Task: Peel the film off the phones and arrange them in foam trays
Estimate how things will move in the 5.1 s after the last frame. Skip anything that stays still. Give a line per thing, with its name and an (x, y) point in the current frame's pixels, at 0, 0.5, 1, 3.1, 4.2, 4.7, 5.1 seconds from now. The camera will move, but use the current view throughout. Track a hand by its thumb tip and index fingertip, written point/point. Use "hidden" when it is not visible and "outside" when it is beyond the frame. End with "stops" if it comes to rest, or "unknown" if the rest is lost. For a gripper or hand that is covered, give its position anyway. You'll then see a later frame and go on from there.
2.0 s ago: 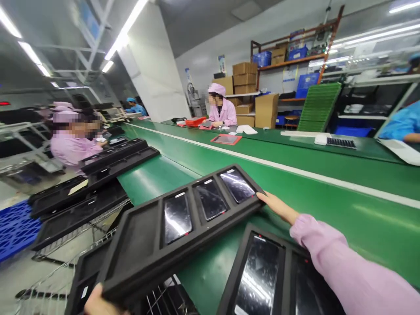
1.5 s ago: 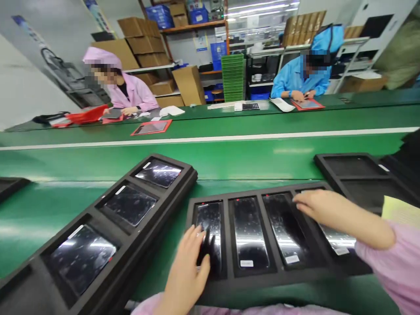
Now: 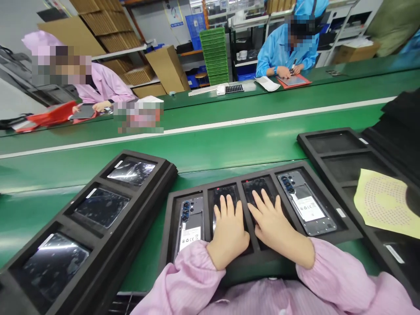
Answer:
smartphone with exposed battery: (226, 214) (213, 226) (230, 223) stops
smartphone with exposed battery: (262, 208) (266, 204) (287, 208) (267, 215) stops
yellow sticker sheet: (388, 203) (388, 203) (388, 203) (388, 203) (255, 206) (258, 206) (263, 199)
left hand: (241, 234)/(239, 202) (207, 225)/(210, 219) (200, 233)/(204, 222) unknown
right hand: (259, 221)/(248, 207) (259, 222)/(256, 219) (294, 206)/(296, 210) (352, 216)/(343, 208) unknown

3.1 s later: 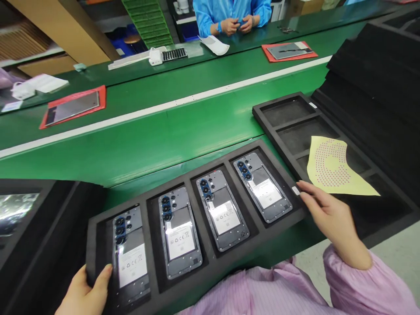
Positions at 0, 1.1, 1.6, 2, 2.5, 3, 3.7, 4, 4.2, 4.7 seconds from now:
black four-slot foam tray: (200, 226) (208, 222) stops
yellow sticker sheet: (335, 166) (203, 215) (204, 219) (208, 206) (210, 201) (165, 198) (150, 207) (150, 207) (148, 208) (143, 209)

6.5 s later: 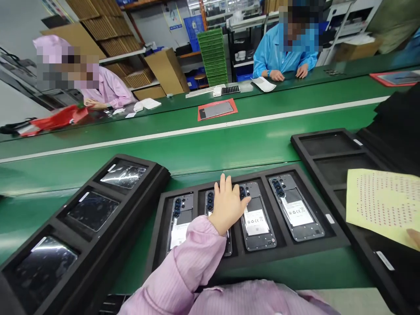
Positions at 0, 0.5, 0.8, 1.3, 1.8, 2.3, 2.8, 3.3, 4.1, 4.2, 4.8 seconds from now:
smartphone with exposed battery: (255, 216) (257, 217) (259, 216) (225, 202) (229, 202) (229, 204) (229, 205) (231, 206) (232, 208) (231, 208) (225, 203)
yellow sticker sheet: (318, 194) (376, 204) (379, 205) hidden hidden hidden hidden hidden hidden hidden hidden
left hand: (245, 197)/(236, 186) (242, 190)/(239, 190) (247, 188)/(242, 186) (225, 207)/(229, 187) (231, 220)/(236, 192) (231, 219)/(235, 193) (228, 216)/(234, 191) stops

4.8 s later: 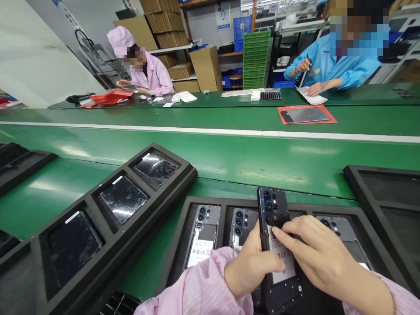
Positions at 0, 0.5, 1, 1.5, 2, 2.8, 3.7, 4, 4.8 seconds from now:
smartphone with exposed battery: (279, 249) (281, 251) (284, 253) (283, 254) (275, 246) (276, 247) (272, 237) (259, 221) (254, 221)
left hand: (284, 269)/(283, 229) (286, 272)/(287, 229) (290, 279)/(288, 237) (287, 275)/(289, 235) (280, 263)/(275, 232) (282, 265)/(281, 226) (258, 207)/(282, 218) (236, 196)/(266, 201) (233, 193)/(264, 199)
right hand: (295, 240)/(273, 233) (285, 231)/(277, 231) (288, 234)/(279, 230) (300, 247)/(280, 240) (290, 250)/(268, 230) (290, 239)/(268, 230) (302, 215)/(291, 201) (296, 216)/(286, 203) (293, 217)/(283, 206)

